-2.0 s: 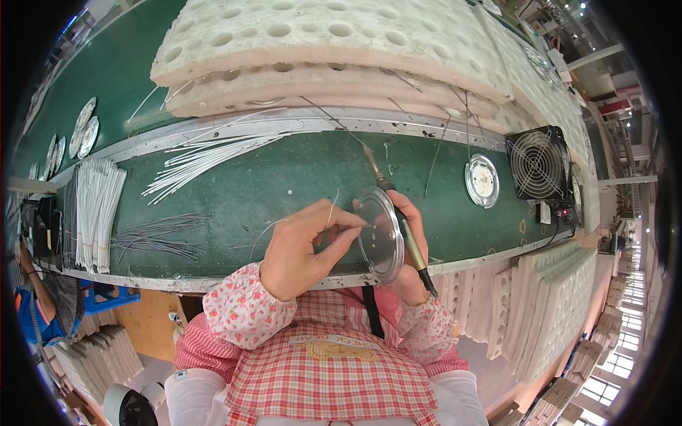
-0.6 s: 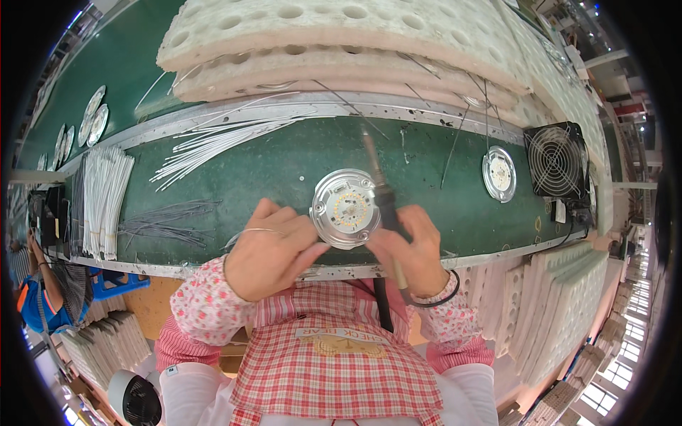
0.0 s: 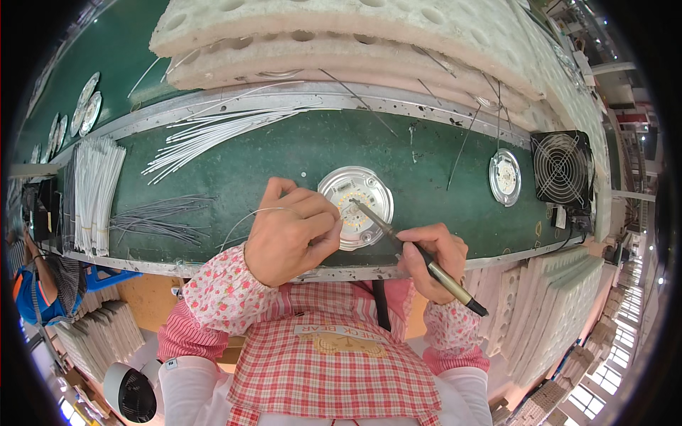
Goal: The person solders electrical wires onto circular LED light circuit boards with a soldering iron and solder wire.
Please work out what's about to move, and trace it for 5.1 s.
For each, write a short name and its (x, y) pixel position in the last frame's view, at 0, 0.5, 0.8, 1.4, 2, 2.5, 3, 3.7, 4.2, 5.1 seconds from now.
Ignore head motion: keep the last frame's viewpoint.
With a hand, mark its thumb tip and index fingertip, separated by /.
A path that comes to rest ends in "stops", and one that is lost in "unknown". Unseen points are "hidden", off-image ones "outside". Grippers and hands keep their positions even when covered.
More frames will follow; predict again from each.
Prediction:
soldering iron: (416, 253) (423, 244) (421, 245) (400, 250) (427, 216) (416, 220) (400, 185) (400, 204) (420, 261) (424, 249)
thin solder wire: (266, 209) (280, 203) (268, 220) (243, 104) (305, 185) (307, 207) (335, 184) (282, 197) (273, 199) (294, 193)
round LED board: (355, 208) (355, 208) (353, 208) (368, 254) (388, 192) (394, 206) (368, 212) (359, 215) stops
white lead wire: hidden hidden hidden hidden (270, 226) (270, 270) (262, 272) (253, 275) (318, 162) (318, 162)
gray lead wire: hidden hidden hidden (288, 252) (291, 145) (307, 154) (365, 127) (405, 160) (432, 186) (432, 186)
left hand: (330, 228)/(323, 233) (335, 219)/(338, 215) (314, 220)/(345, 199) (286, 113)/(277, 106) (367, 202)/(370, 195) (366, 219)/(374, 211) (347, 210)/(349, 201) (363, 211)/(338, 200) (330, 222)/(324, 224) (346, 221)/(338, 220)
right hand: (405, 245)/(405, 234) (416, 228)/(409, 227) (421, 232)/(412, 227) (375, 288)/(388, 254) (401, 221)/(415, 198) (394, 237)/(401, 211) (349, 262)/(385, 164) (335, 243)/(397, 178) (408, 249)/(403, 232) (420, 241)/(406, 233)

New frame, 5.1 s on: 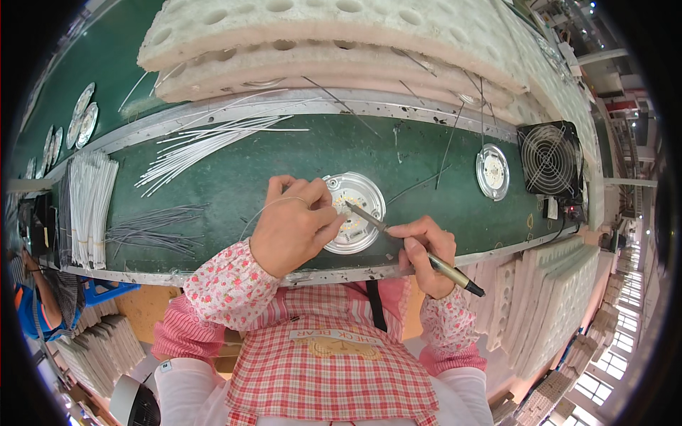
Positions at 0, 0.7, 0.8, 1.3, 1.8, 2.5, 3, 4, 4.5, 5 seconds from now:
soldering iron: (413, 247) (487, 240) (496, 213) (472, 249) (467, 235) (488, 226) (472, 210) (356, 15) outside (377, 11)
thin solder wire: (283, 199) (274, 232) (276, 233) (341, 121) (145, 220) (379, 222) (315, 131) hidden hidden hidden
round LED board: (348, 213) (349, 212) (349, 213) (391, 121) (403, 126) (403, 126) (382, 157) (251, 140) (282, 65) hidden
round LED board: (492, 171) (492, 171) (492, 171) (456, 224) (440, 226) (458, 211) (445, 212) (430, 217) stops
white perforated foam trays: (339, 30) (339, 30) (339, 30) (339, 30) (339, 30) (339, 30) (339, 30) (309, 1) outside (316, 2)
white lead wire: (301, 167) (301, 167) (301, 167) (301, 167) (301, 167) (301, 167) (274, 167) hidden hidden hidden
left hand: (336, 223)/(327, 223) (318, 240)/(339, 204) (330, 255)/(345, 206) (383, 161)/(382, 124) (188, 213)/(186, 191) (411, 244)/(431, 223) (375, 159)/(352, 133) (225, 128)/(237, 127) (248, 59)/(253, 61) (177, 109)/(174, 115)
right hand: (409, 240)/(395, 232) (477, 229)/(488, 213) (485, 200)/(510, 186) (429, 254)/(479, 232) (416, 251)/(473, 208) (419, 243)/(506, 195) (419, 239)/(473, 196) (360, 61)/outside (367, 36)/outside (365, 65)/outside

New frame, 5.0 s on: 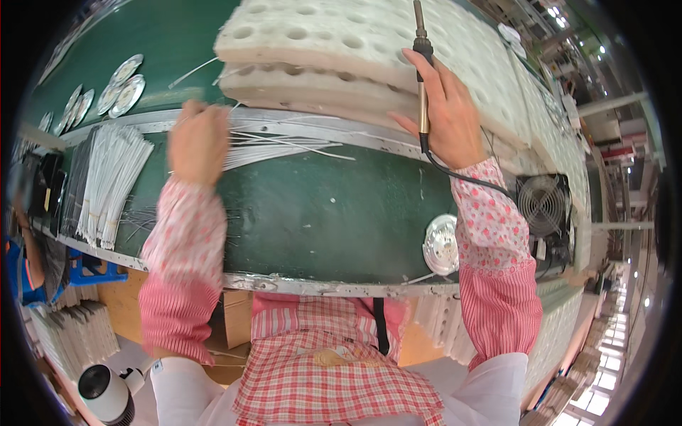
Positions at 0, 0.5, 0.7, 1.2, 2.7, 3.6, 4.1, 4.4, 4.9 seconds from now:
soldering iron: (423, 69) (463, 229) (465, 234) (418, 227) (416, 242) (422, 273) (416, 272) (414, 270) (419, 264)
thin solder wire: hidden (180, 207) (170, 200) (312, 209) (306, 230) (286, 217) (305, 215) stops
round LED board: (443, 244) (444, 239) (445, 243) (415, 254) (381, 250) (366, 231) stops
white perforated foam trays: (373, 48) (387, 68) stops
gray lead wire: hidden (220, 208) (223, 207) (280, 230) hidden hidden hidden hidden hidden
left hand: (224, 112)/(217, 117) (213, 214)/(213, 206) (219, 202)/(220, 196) (363, 233)/(371, 226) (357, 252)/(363, 239) (335, 222)/(329, 218) (346, 243)/(343, 240) stops
right hand: (402, 111)/(410, 54) (429, 254)/(460, 219) (420, 259)/(460, 224) (447, 272)/(412, 211) (347, 287)/(409, 228) (414, 265)/(412, 250) (406, 268)/(399, 259) (406, 268)/(398, 258) (417, 254)/(404, 248)

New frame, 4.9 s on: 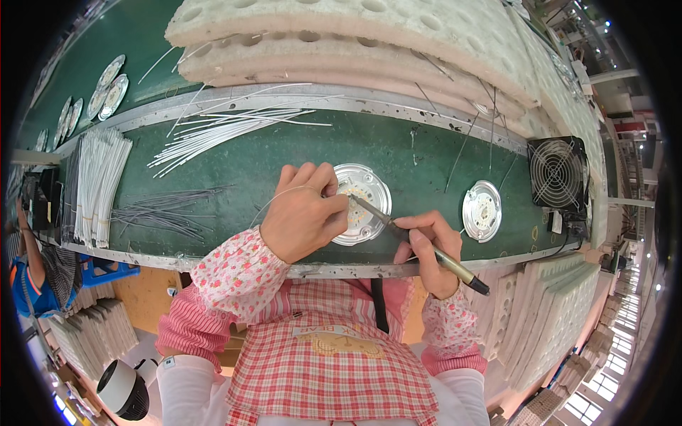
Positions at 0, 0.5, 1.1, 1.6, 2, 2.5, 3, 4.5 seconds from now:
soldering iron: (418, 242) (419, 246) (386, 263) (431, 224) (409, 226) (401, 197) (415, 246) (493, 244)
thin solder wire: (293, 187) (277, 216) (282, 110) (316, 197) (307, 198) (291, 197) (306, 195) (291, 217)
round LED board: (355, 203) (352, 204) (356, 257) (397, 207) (389, 221) (368, 210) (366, 217) (360, 213)
white lead wire: hidden hidden (315, 130) (290, 210) (285, 212) (264, 239) (269, 200) (263, 200)
gray lead wire: hidden hidden hidden (326, 159) (337, 164) (340, 137) (355, 132) (351, 134)
left hand: (338, 214)/(332, 213) (313, 219)/(346, 196) (326, 135)/(324, 126) (379, 219)/(379, 211) (365, 219)/(371, 211) (372, 214)/(355, 206) (349, 209)/(343, 199) (324, 228)/(356, 208)
right hand: (415, 231)/(401, 223) (415, 236)/(401, 229) (373, 287)/(376, 257) (407, 226)/(420, 204) (355, 266)/(392, 215) (341, 245)/(394, 168) (389, 247)/(407, 223) (472, 233)/(497, 220)

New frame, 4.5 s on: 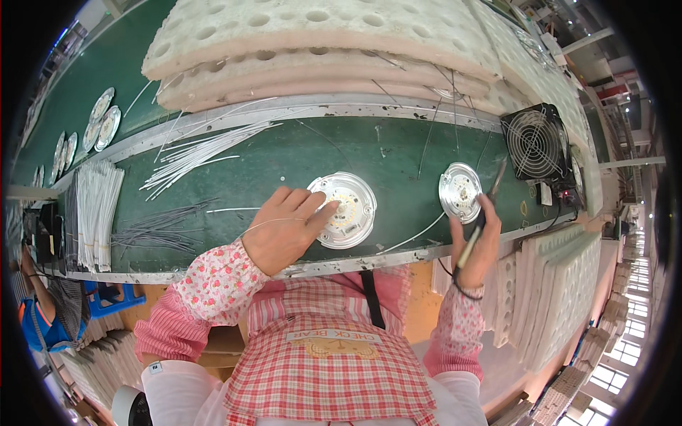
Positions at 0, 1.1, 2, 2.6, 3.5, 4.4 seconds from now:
soldering iron: (480, 224) outside hidden hidden (444, 201) (384, 197)
thin solder wire: (275, 220) hidden hidden hidden (293, 164) (156, 225)
round LED board: (341, 210) outside outside outside outside hidden
round LED board: (460, 193) outside outside outside outside hidden
round LED board: (108, 128) (108, 128) (108, 128) (79, 111) (357, 171) (346, 204)
round LED board: (92, 134) (92, 134) (92, 134) (83, 108) (354, 119) (349, 126)
round LED board: (102, 104) (102, 104) (102, 104) (85, 93) (401, 128) (401, 128)
white lead wire: (250, 209) outside hidden hidden outside hidden
left hand: (308, 228)/(335, 204) outside (151, 109)/(117, 100) (87, 125)/(86, 107) (325, 181)/(351, 136) (197, 208)/(197, 199)
right hand: (458, 216)/(480, 199) outside outside (629, 133)/(641, 117) (418, 207)/(429, 190) (369, 214)/(371, 195)

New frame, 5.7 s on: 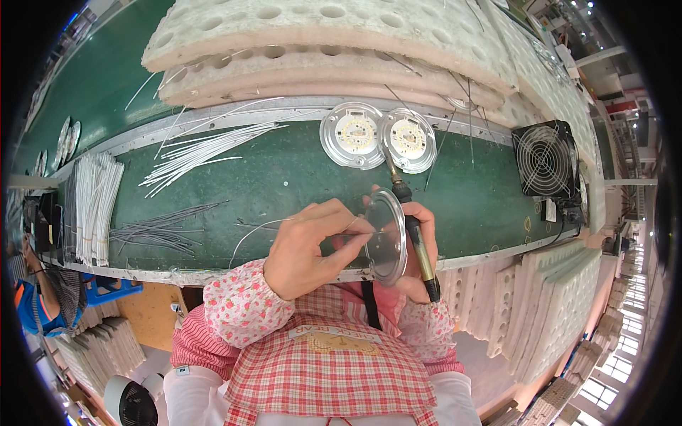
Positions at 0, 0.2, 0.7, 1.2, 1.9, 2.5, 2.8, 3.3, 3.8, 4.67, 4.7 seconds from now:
soldering iron: (409, 218) (406, 221) (368, 223) (354, 232) (405, 257) (408, 243) (404, 252) (376, 220) (409, 244) (403, 203) (408, 198)
thin solder wire: (277, 222) (274, 224) (259, 216) (272, 257) (261, 234) (273, 239) (269, 262) (238, 219) (207, 169) (275, 214) (276, 211)
round LED board: (385, 235) (380, 239) (334, 231) (336, 220) (338, 221) (338, 221) (338, 220) (346, 232) (381, 229) (358, 214) (359, 214)
white lead wire: hidden hidden hidden hidden hidden hidden hidden hidden (250, 165) (262, 239) (263, 239)
gray lead wire: (264, 227) (262, 227) (234, 242) (235, 235) (233, 236) (233, 236) (233, 234) hidden hidden (308, 144) (310, 143)
left hand: (358, 243)/(365, 233) (352, 243)/(362, 232) (342, 230)/(324, 222) (326, 256)/(318, 250) (319, 236)/(315, 238) (324, 234)/(326, 229) (306, 242)/(332, 214) (305, 225)/(316, 202) (267, 163)/(266, 158) (344, 220)/(347, 207) (342, 221)/(344, 206)
right hand: (388, 286)/(398, 203) (373, 295)/(393, 210) (317, 264)/(341, 212) (340, 255)/(341, 242) (386, 252)/(387, 241) (392, 236)/(389, 232) (391, 247)/(386, 239) (341, 271)/(363, 212) (388, 259)/(395, 232) (355, 250)/(391, 186) (356, 250)/(396, 176)

